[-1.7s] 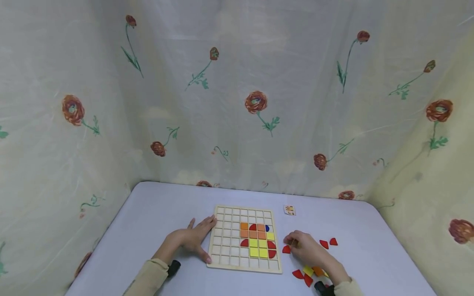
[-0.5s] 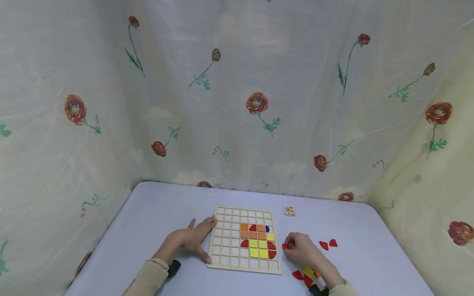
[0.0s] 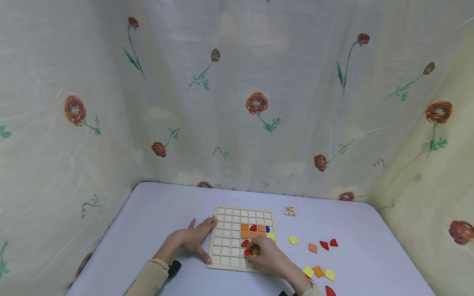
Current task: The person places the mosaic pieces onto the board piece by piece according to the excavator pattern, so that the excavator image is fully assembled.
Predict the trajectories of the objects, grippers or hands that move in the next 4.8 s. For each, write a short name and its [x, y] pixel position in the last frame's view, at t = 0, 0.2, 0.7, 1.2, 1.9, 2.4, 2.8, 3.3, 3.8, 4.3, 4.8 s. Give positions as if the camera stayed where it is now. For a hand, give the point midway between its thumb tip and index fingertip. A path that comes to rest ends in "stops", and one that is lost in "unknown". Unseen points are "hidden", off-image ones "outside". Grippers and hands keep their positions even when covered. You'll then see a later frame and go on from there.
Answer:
red quarter-circle tile: [324, 245] [324, 245] [324, 245] [324, 245] [324, 244] [323, 243] [324, 247] [320, 246] [284, 228] [249, 218] [245, 220]
right hand: [251, 248] [247, 249] [247, 245] [248, 243] [314, 232] [324, 239] [323, 238] [321, 240] [286, 224] [253, 215] [249, 215]

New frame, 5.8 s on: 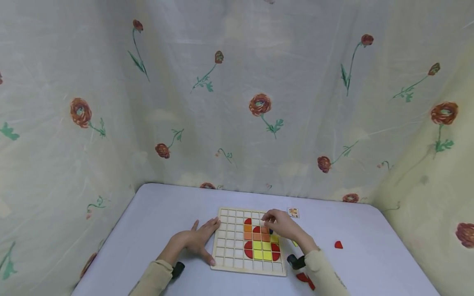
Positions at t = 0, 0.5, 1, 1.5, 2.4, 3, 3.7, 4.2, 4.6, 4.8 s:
yellow square tile: [295, 243] [295, 243] [298, 240] [277, 227] [256, 221] stops
red quarter-circle tile: [338, 245] [338, 245] [338, 245] [338, 245] [338, 245] [338, 245] [338, 245] [337, 245] [338, 244] [330, 240]
right hand: [267, 218] [297, 233] [300, 236] [279, 223] [259, 216] [275, 220] [334, 239] [334, 241] [332, 240] [324, 235]

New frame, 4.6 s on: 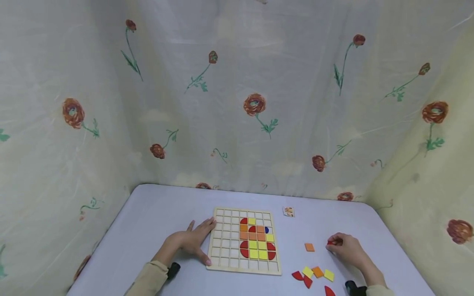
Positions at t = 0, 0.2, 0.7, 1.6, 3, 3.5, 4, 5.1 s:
red quarter-circle tile: [333, 242] [325, 238] [280, 221] [263, 220] [259, 222] stops
yellow square tile: [307, 271] [307, 271] [307, 271] [307, 271] [307, 271] [307, 271] [306, 269] [297, 258]
right hand: [327, 239] [319, 233] [279, 219] [264, 217] [299, 243] [307, 266] [307, 264] [295, 252]

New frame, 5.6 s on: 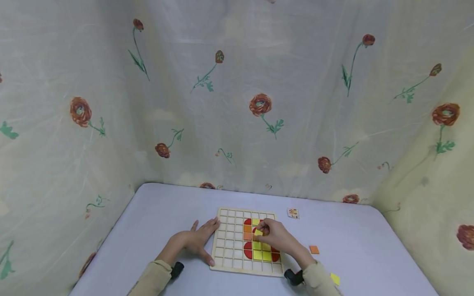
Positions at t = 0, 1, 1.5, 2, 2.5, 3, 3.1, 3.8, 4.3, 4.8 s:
yellow square tile: [258, 233] [239, 221] stops
orange square tile: [314, 249] [314, 249] [314, 249] [314, 249] [314, 249] [314, 249] [314, 249] [314, 248] [306, 245] [258, 223]
right hand: [260, 229] [243, 217] [243, 216] [243, 216] [254, 208] [281, 226] [290, 231] [314, 243] [305, 239] [260, 220]

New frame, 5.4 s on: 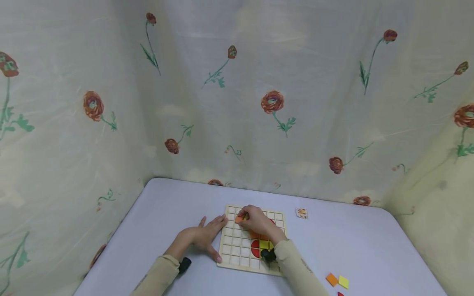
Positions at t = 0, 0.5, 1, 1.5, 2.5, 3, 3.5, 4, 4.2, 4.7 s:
orange square tile: [238, 220] [238, 222] [249, 208] [263, 206] [263, 214] [294, 216] [308, 217] [315, 227] stops
right hand: [243, 216] [243, 218] [251, 206] [265, 204] [265, 209] [294, 213] [301, 216] [252, 213] stops

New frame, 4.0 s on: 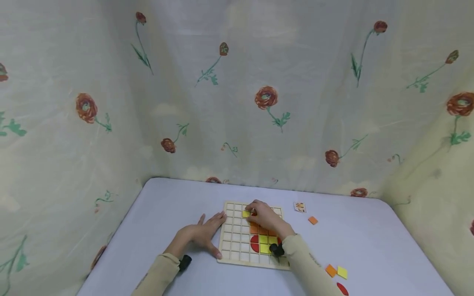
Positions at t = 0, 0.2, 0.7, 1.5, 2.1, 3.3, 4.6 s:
orange square tile: [313, 220] [313, 220] [313, 220] [313, 220] [313, 220] hidden [276, 220]
right hand: [251, 210] [249, 211] [248, 211] [249, 208] [249, 215] [309, 215] [277, 216]

